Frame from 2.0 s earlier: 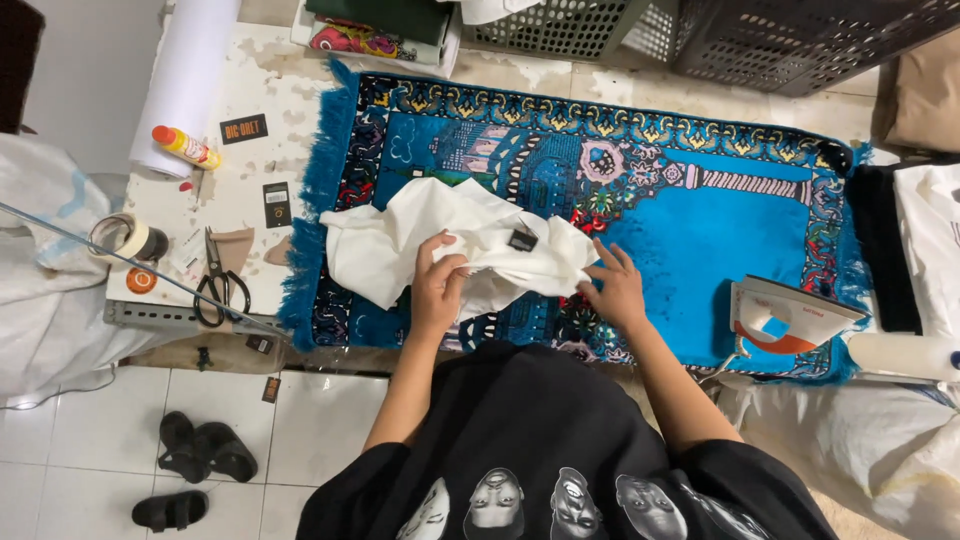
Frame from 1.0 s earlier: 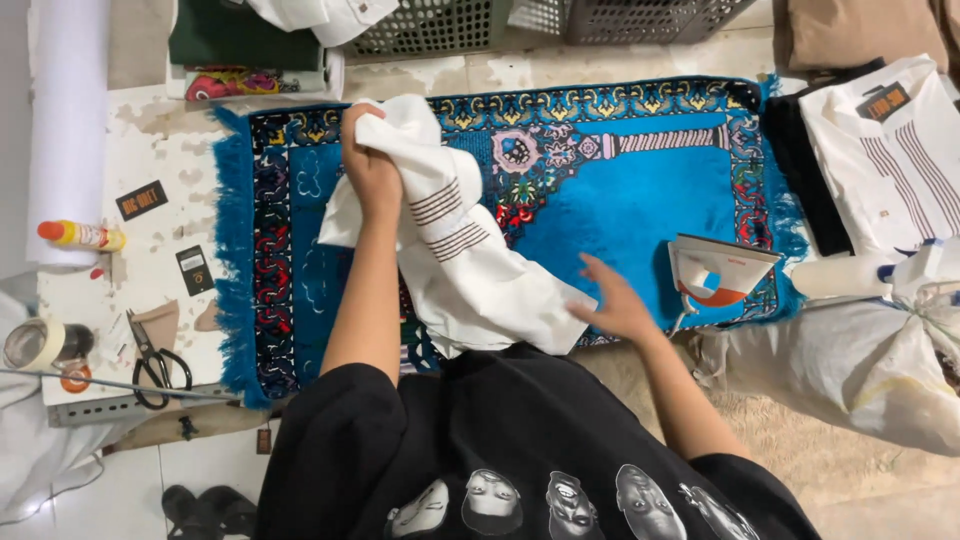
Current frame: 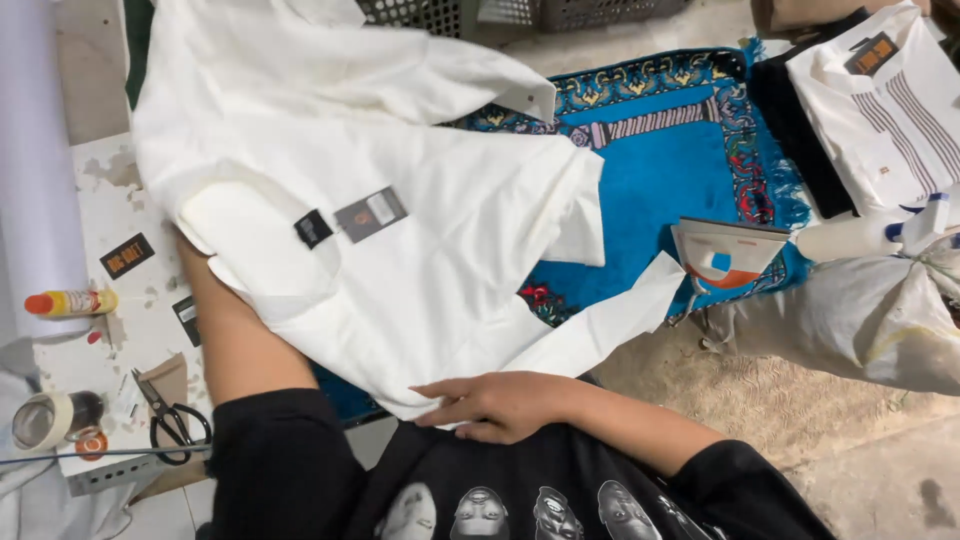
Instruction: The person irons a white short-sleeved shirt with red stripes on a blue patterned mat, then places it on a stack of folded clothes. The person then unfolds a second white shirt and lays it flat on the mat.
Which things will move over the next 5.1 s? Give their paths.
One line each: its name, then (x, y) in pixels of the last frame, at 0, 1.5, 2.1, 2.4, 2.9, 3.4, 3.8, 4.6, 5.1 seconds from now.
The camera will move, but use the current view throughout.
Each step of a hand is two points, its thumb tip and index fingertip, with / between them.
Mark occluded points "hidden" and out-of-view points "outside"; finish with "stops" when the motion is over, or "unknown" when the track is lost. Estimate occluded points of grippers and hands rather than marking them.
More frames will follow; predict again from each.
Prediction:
white long-sleeved shirt: (390, 225) (426, 238) (396, 274) (394, 264) (479, 102) (476, 247) (454, 199) (460, 186) (477, 220)
white and orange iron: (726, 255) (824, 204) (796, 208) stops
left hand: (196, 184)/(174, 170) (475, 427)/(485, 415) (344, 513)/(317, 524) (298, 477)/(277, 482) (178, 230)/(177, 242) (319, 420)/(309, 400) (274, 299)/(269, 277) (284, 372)/(279, 327) (298, 481)/(290, 507)
right hand: (461, 431)/(421, 426) (803, 229)/(818, 230) (577, 213)/(604, 208) (608, 182)/(608, 168) (827, 17)/(817, 13) (683, 294)/(670, 284) (667, 167)/(650, 176) (719, 223)/(713, 212) (719, 265)/(707, 257)

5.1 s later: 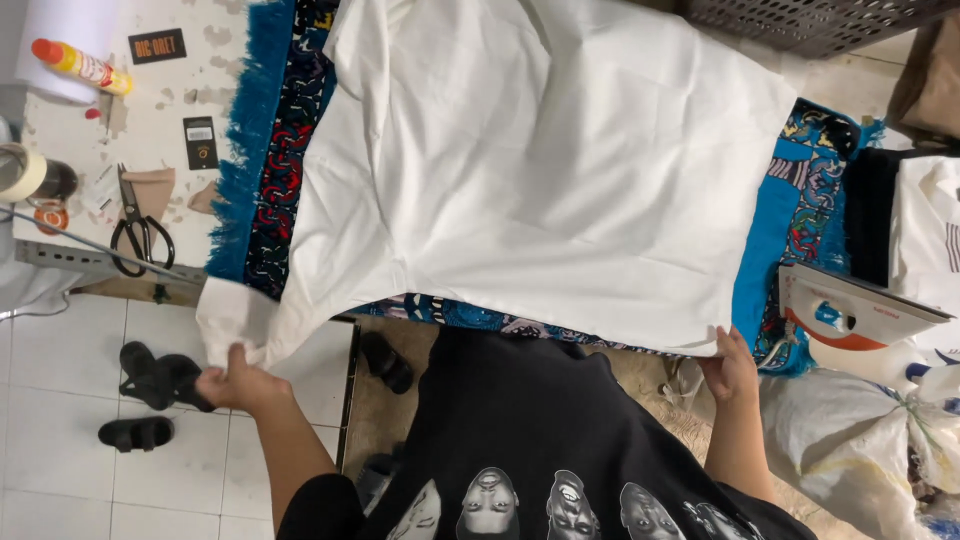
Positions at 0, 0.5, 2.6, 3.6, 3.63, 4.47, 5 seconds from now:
white long-sleeved shirt: (525, 172) (536, 188) (524, 162) (517, 203) (513, 205) (548, 190) (593, 5)
left hand: (243, 342)/(225, 361) (283, 348)/(253, 348) unknown
right hand: (729, 325)/(721, 312) (702, 341)/(728, 352) (797, 48)/(818, 30) (717, 350)/(730, 363) (710, 350)/(714, 359) (776, 348)/(792, 344) (898, 148)/(884, 133)

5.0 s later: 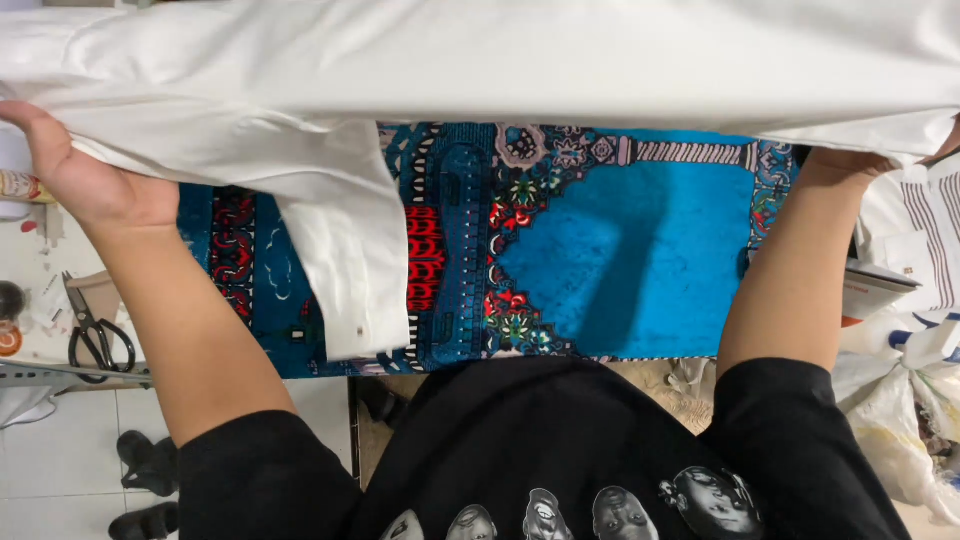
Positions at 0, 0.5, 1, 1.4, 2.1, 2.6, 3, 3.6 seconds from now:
white long-sleeved shirt: (480, 67) (480, 183) (485, 192) (489, 213) (492, 234) (485, 242) (475, 229) (489, 233)
left hand: (14, 113)/(72, 36) (271, 241)/(262, 240) (279, 300)/(264, 286) (310, 456)/(300, 422) (334, 451)/(324, 417) (268, 461)/(241, 478) (270, 334)/(242, 352) (292, 342)/(266, 355)
right hand: (819, 142)/(804, 127) (712, 283)/(729, 290) (716, 317)/(721, 316) (719, 320)/(720, 321) (720, 319)/(722, 325) (725, 345)/(740, 336) (677, 332)/(708, 309) (685, 342)/(718, 320)

